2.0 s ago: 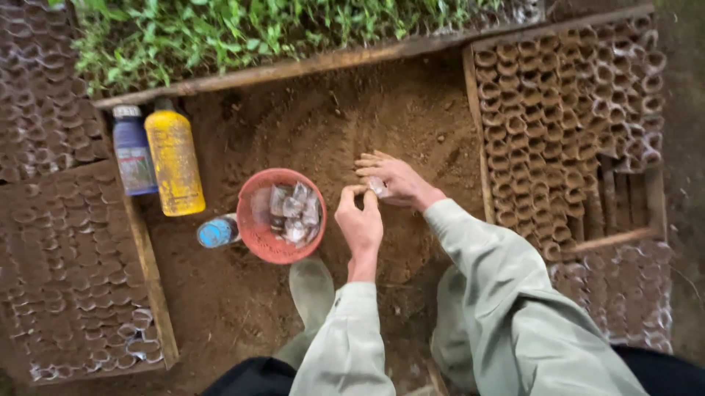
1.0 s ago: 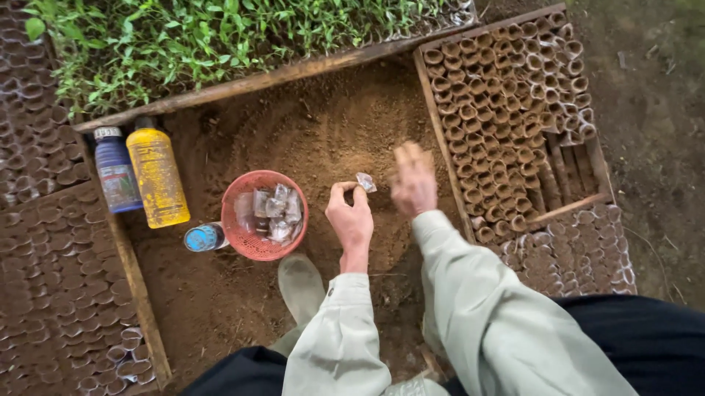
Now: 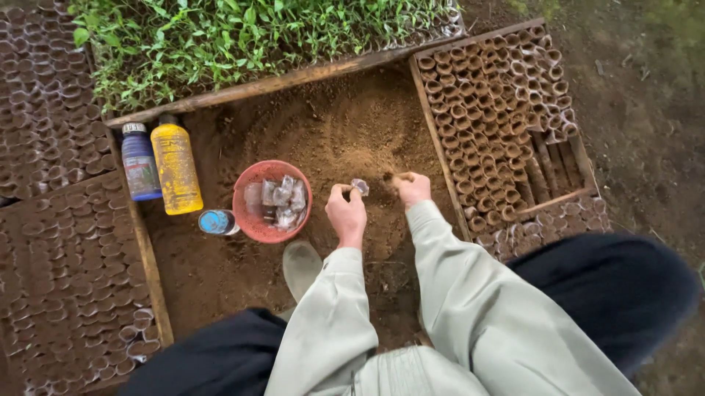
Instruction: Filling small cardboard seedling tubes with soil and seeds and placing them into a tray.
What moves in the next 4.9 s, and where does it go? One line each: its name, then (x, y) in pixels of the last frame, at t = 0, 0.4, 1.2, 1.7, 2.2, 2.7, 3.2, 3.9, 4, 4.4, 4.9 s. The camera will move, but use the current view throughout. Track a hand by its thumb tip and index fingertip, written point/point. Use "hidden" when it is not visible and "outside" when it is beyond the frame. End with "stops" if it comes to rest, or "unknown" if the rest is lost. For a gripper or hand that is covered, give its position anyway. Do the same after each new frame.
small translucent seedling tube: (359, 187) (361, 188) (365, 198) (364, 201) (358, 201) (359, 198) (361, 197) (360, 190) (360, 188) (354, 190) (350, 183)
left hand: (355, 191)/(353, 190) (361, 197)/(359, 196) (354, 192)/(357, 197) (348, 194)/(352, 198) (346, 192)/(349, 196) (348, 189)/(351, 194) (349, 189)/(351, 192) (350, 185)/(355, 184) (349, 186)/(354, 185) (340, 186)/(347, 181) (337, 181)/(343, 179)
right hand: (395, 181)/(395, 176) (364, 191)/(372, 188) (372, 196)/(375, 191) (378, 189)/(377, 185) (372, 196)/(366, 187) (371, 194)/(363, 184) (380, 191)/(366, 187) (360, 196)/(359, 191) (359, 193)/(361, 190) (366, 180)/(367, 177) (375, 184)/(376, 166)

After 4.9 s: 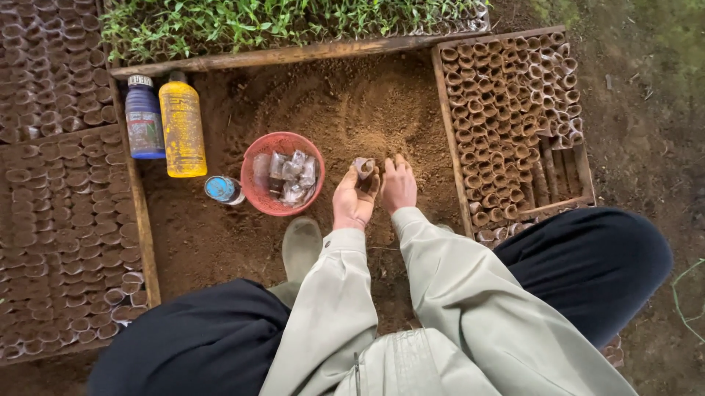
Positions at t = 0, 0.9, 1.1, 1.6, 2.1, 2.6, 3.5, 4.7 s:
right hand: (384, 174)/(387, 157) (379, 163)/(379, 157) (381, 163)/(380, 155) (384, 167)/(376, 157) (380, 162)/(376, 159) (368, 171)/(371, 168) (389, 158)/(393, 149) (376, 164)/(373, 156)

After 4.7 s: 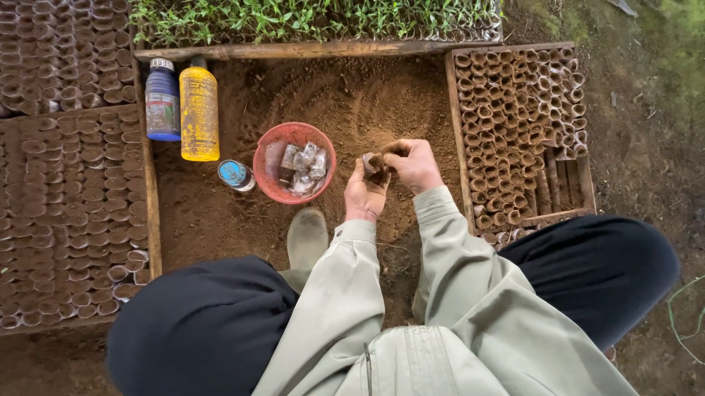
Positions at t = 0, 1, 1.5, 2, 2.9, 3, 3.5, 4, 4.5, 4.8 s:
right hand: (385, 155)/(383, 147) (389, 152)/(381, 145) (379, 166)/(379, 162) (394, 176)/(403, 155) (391, 150)/(392, 146) (388, 152)/(390, 148) (387, 159)/(379, 154) (382, 156)/(386, 145) (399, 170)/(406, 155) (409, 182)/(408, 182)

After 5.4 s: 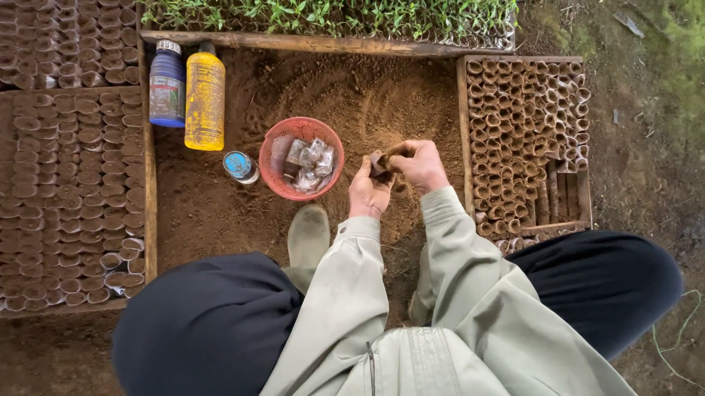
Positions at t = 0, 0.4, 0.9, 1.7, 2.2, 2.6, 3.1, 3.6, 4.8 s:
small translucent seedling tube: (379, 165) (380, 165) (383, 163) (385, 161) (381, 164) (381, 164) (386, 165) (389, 167) (500, 187)
left hand: (361, 154)/(374, 151) (363, 154)/(376, 151) (363, 152)/(377, 153) (366, 151)/(379, 151) (364, 154)/(377, 154) (362, 156)/(375, 155) (365, 154)/(379, 154) (372, 156)/(382, 157) (472, 178)/(464, 182)
right hand: (391, 160)/(389, 150) (391, 165)/(382, 154) (397, 153)/(395, 146) (399, 154)/(401, 144) (402, 186)/(406, 178) (409, 164)/(413, 158) (392, 154)/(388, 145) (388, 160)/(392, 154) (504, 185)/(503, 180)

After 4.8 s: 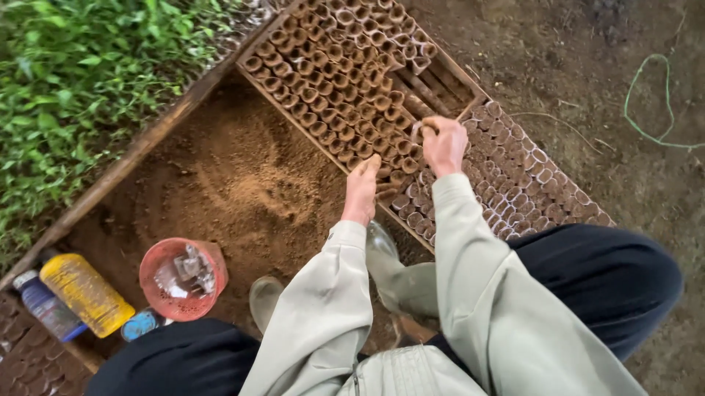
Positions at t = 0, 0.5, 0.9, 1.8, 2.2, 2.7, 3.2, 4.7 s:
small translucent seedling tube: (421, 132) (407, 129) (409, 129) (412, 133) hidden hidden hidden hidden
left hand: (377, 156)/(378, 158) (385, 158)/(386, 159) (382, 161)/(383, 164) (366, 174)/(369, 177) (331, 195)/(335, 199) (281, 239)/(273, 235) (261, 237)/(278, 242) (214, 231)/(222, 226)
right hand: (423, 128)/(420, 122) (405, 127)/(404, 124) (408, 127)/(410, 123) (409, 129)/(412, 125) (408, 135)/(407, 130) (297, 212)/(299, 211) (259, 205)/(279, 208) (233, 219)/(236, 229)

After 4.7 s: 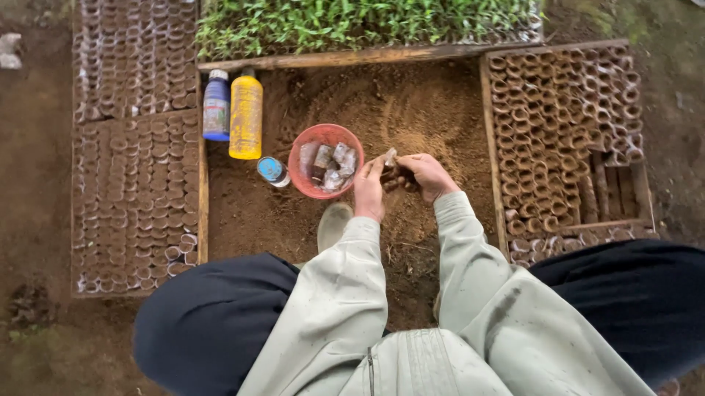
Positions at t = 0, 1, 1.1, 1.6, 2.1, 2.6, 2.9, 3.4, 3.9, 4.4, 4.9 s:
small translucent seedling tube: (390, 158) (402, 178) (404, 179) (412, 173) (415, 174) (408, 177) (412, 179) (414, 174) (415, 173) (412, 175) (408, 178)
left hand: (381, 156)/(386, 157) (392, 162)/(394, 169) (394, 164)/(395, 172) (399, 170)/(395, 173) (405, 176)/(403, 174) (406, 177)/(404, 176) (414, 185)/(414, 183) (412, 179)/(410, 177) (402, 170)/(399, 171) (407, 168)/(408, 167) (397, 169)/(399, 169)
right hand: (398, 158)/(395, 165) (407, 180)/(411, 181) (408, 177)/(411, 179) (418, 173)/(417, 175) (419, 170)/(420, 175) (414, 181)/(415, 183) (417, 178)/(417, 181) (417, 177)/(419, 173) (419, 175)/(422, 172) (417, 171)/(420, 173) (438, 173)/(441, 171)

